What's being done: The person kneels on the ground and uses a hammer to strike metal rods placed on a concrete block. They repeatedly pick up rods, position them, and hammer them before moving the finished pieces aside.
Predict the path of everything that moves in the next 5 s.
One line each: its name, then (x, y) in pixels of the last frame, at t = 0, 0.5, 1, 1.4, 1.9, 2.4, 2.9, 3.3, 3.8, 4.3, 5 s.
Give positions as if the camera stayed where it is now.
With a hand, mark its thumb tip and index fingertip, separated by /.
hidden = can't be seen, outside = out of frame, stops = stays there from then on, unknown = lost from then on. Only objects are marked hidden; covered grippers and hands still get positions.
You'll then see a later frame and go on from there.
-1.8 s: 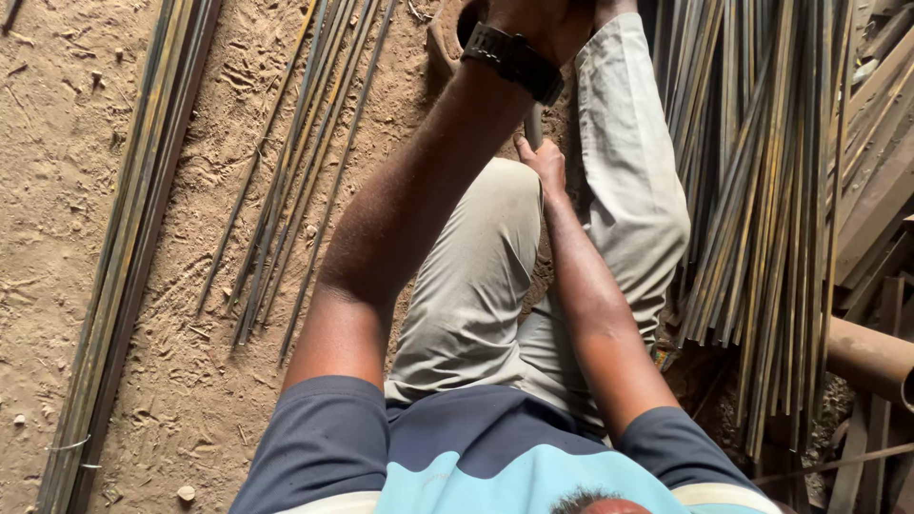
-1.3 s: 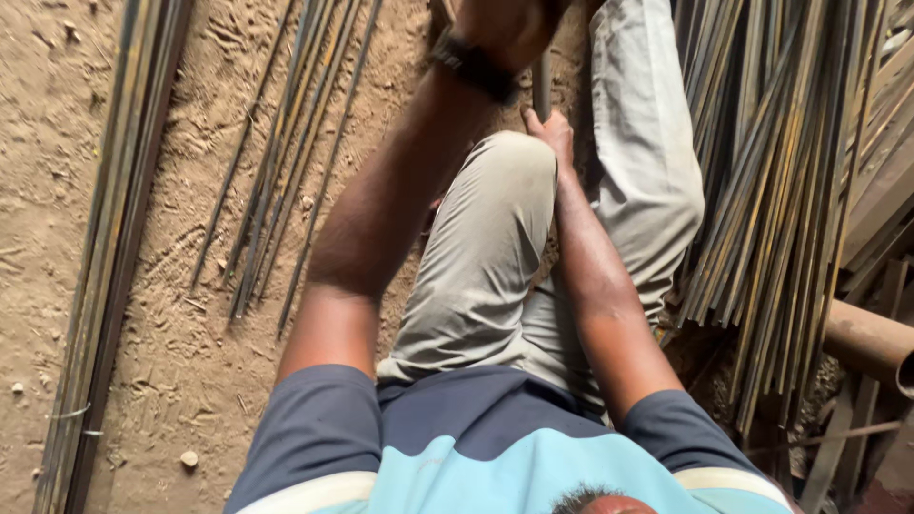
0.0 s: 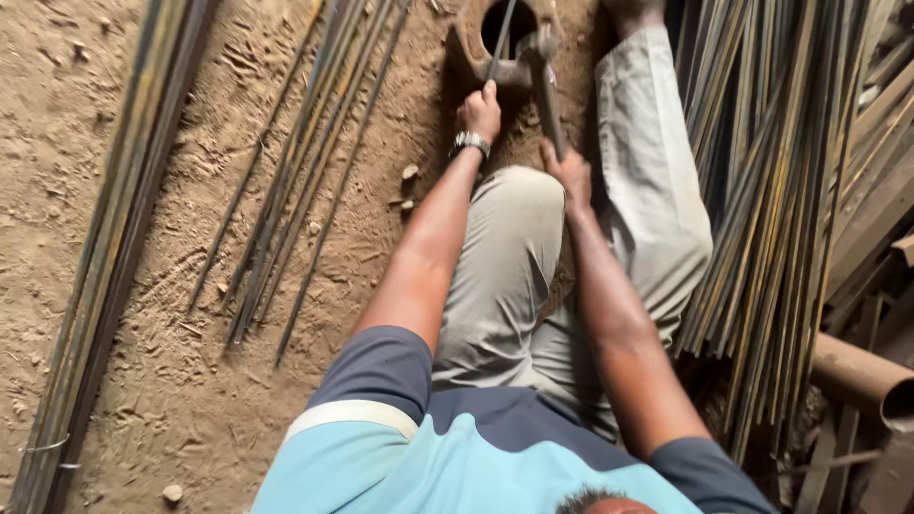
metal hammer: (547, 97) (541, 144) (563, 218) (563, 218) (563, 218) (563, 218) (563, 218) (563, 218) (563, 218) (563, 218) (555, 200)
square steel rod: (504, 31) (409, 212) hidden hidden hidden hidden hidden hidden hidden hidden hidden
square steel rod: hidden hidden hidden hidden hidden (756, 263) (781, 241) (815, 207) (803, 84) (653, 61) (700, 46)
left hand: (490, 81)/(489, 101) (405, 256)/(407, 270) (271, 284)/(253, 286) (394, 214)/(383, 196) (502, 259)/(485, 232) (496, 268)/(479, 247) (549, 291)/(547, 278) (585, 357)/(593, 353) (633, 362)/(635, 346) (634, 116)/(650, 136) (672, 23)/(693, 47)
right hand: (543, 141)/(551, 158) (521, 187)/(526, 193) (610, 197)/(622, 186) (667, 333)/(691, 332) (753, 377)/(787, 384) (754, 373)/(773, 376) (713, 375)/(716, 367) (737, 312)/(718, 324) (761, 199)/(739, 193) (657, 68)/(628, 92) (535, 228)/(559, 217)

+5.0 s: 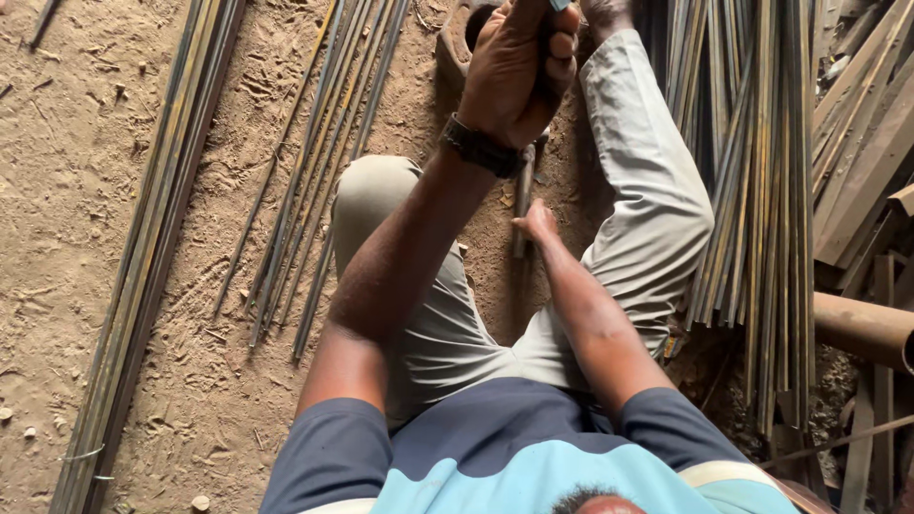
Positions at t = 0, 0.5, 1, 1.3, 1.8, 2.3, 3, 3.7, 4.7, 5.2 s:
metal hammer: (524, 188) (518, 175) (527, 170) (538, 144) (545, 122) (554, 71) (539, 98) hidden (530, 93) (536, 107)
square steel rod: (558, 6) (562, 7) (565, 8) (496, 79) (467, 106) (469, 127) (496, 88) (561, 87) (568, 95) (475, 113)
left hand: outside/(554, 7) outside/(557, 8) outside/(568, 19) (502, 30)/(517, 54) (449, 188)/(458, 213) (433, 269)/(443, 281) (478, 174)/(503, 173) (524, 103)/(565, 66) (534, 114)/(579, 89) (473, 120)/(481, 118)
right hand: (512, 219)/(535, 207) (505, 197)/(507, 204) (514, 182)/(512, 189) (524, 174)/(521, 185) (535, 170)/(541, 172) (540, 104)/(548, 101) (542, 139)/(556, 141) (562, 155)/(586, 77) (558, 120)/(563, 88) (543, 155)/(543, 163)

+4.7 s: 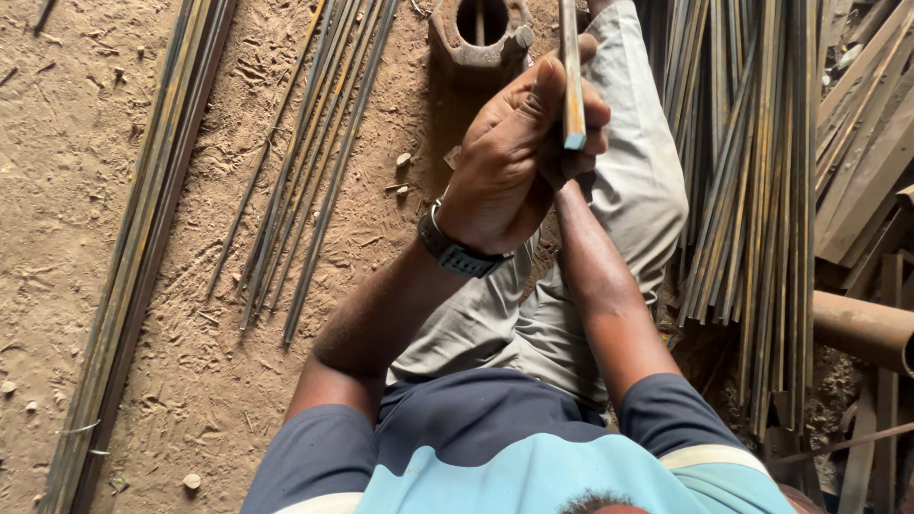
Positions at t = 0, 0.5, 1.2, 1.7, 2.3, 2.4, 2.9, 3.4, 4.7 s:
metal hammer: (531, 57) (538, 88) (570, 61) (543, 57) (537, 89) (544, 99) (540, 93) (536, 86) (546, 71)
square steel rod: (570, 60) (475, 92) (464, 131) (473, 142) (482, 106) (506, 108) (539, 112) (452, 92) (459, 102)
left hand: (534, 78)/(581, 55) (473, 99)/(481, 98) (411, 306)/(415, 313) (413, 327)/(416, 331) (473, 110)/(492, 113) (496, 53)/(522, 56) (521, 1)/(544, 10) (416, 208)/(421, 224) (431, 226)/(426, 219)
right hand: (559, 94)/(565, 60) (543, 139)/(543, 147) (556, 103)/(564, 114) (534, 97)/(545, 106) (535, 137)/(554, 140) (534, 132)/(555, 132) (518, 127)/(530, 126) (528, 131)/(546, 138) (537, 120)/(557, 131)

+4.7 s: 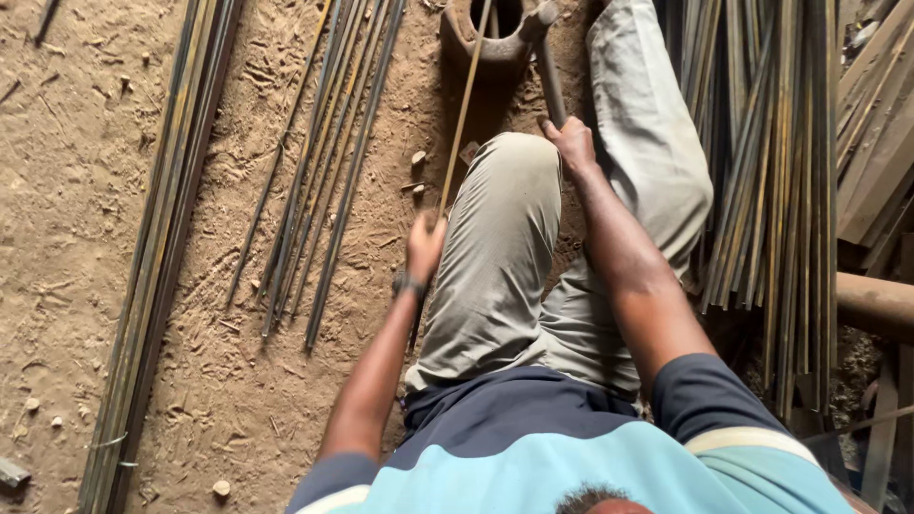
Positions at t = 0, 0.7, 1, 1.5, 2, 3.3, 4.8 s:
metal hammer: (550, 74) (549, 111) (550, 120) (550, 118) (544, 109) (532, 66) (569, 188)
square steel rod: (464, 107) hidden hidden hidden hidden (489, 38) hidden
left hand: (438, 231)/(433, 225) outside outside outside unknown
right hand: (542, 124)/(562, 134) (533, 131)/(552, 144) (530, 130)/(553, 145) (526, 130)/(552, 146) (528, 135)/(547, 146) (536, 117)/(544, 134) (748, 333)/(781, 334)

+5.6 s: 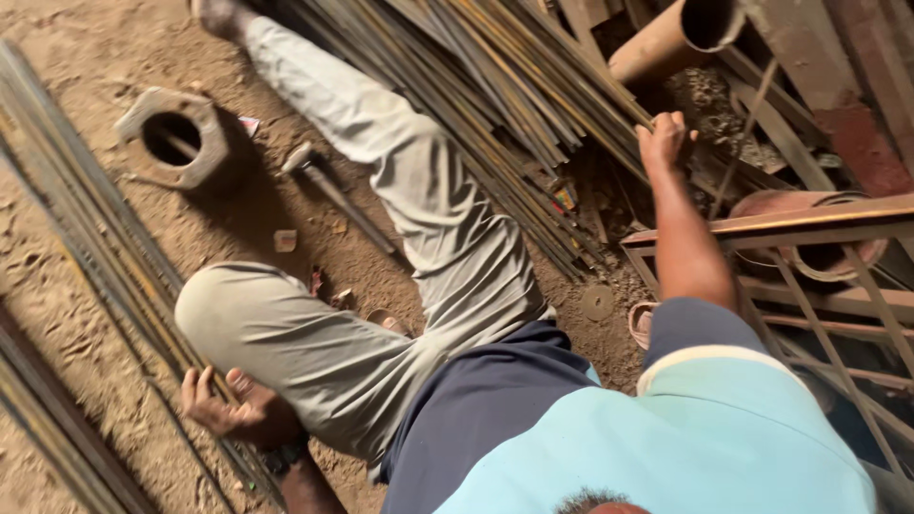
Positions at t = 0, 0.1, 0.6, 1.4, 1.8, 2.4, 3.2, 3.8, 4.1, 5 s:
metal hammer: (338, 200) (338, 200) (338, 200) (338, 200) (338, 200) (352, 192) (328, 184) (295, 145) (221, 128) (222, 133)
square steel rod: (578, 60) (577, 58) (486, 35) (211, 85) (152, 116) hidden hidden (229, 183) (232, 178) (266, 203)
left hand: (228, 373)/(208, 370) (229, 369)/(211, 367) (266, 333)/(242, 331) (313, 164)/(344, 159) (68, 169)/(84, 145) (17, 146)/(38, 133) (37, 135)/(74, 152) (268, 225)/(293, 232) (289, 245)/(315, 253) (347, 309)/(366, 309)
right hand: (630, 125)/(649, 120) (624, 132)/(640, 120) (530, 106)/(532, 112) (238, 89)/(239, 101) (218, 92)/(231, 117) (368, 214)/(381, 185) (330, 193)/(330, 205) (335, 175)/(342, 169) (274, 150)/(285, 140) (292, 134)/(293, 126)

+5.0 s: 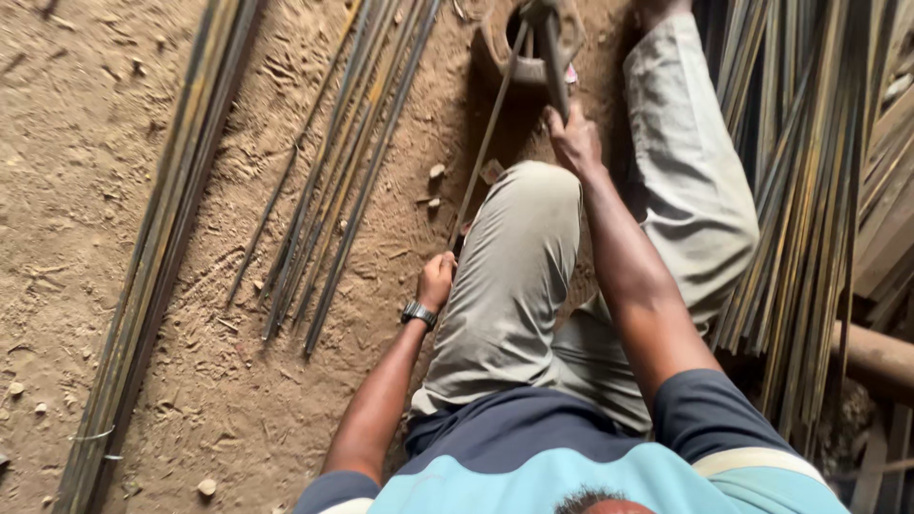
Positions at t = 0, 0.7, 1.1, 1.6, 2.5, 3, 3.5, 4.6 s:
metal hammer: (554, 64) (546, 47) hidden hidden (566, 69) (551, 45) (547, 37) hidden
square steel rod: (490, 126) (583, 85) (615, 50) (607, 56) (497, 54) (512, 45) (497, 83) (632, 17)
left hand: (449, 250)/(455, 263) (552, 60)/(591, 98) (601, 10)/(624, 69) (582, 11)/(622, 66) (482, 108)/(485, 141) (502, 80)/(502, 109) (468, 176)/(470, 201) outside/(638, 3)
right hand: (567, 109)/(572, 105) (564, 131)/(570, 129) (621, 100)/(625, 110) (599, 104)/(600, 104) (565, 127)/(570, 146) (560, 95)/(566, 116) (553, 87)/(559, 97) (551, 147)/(557, 127)

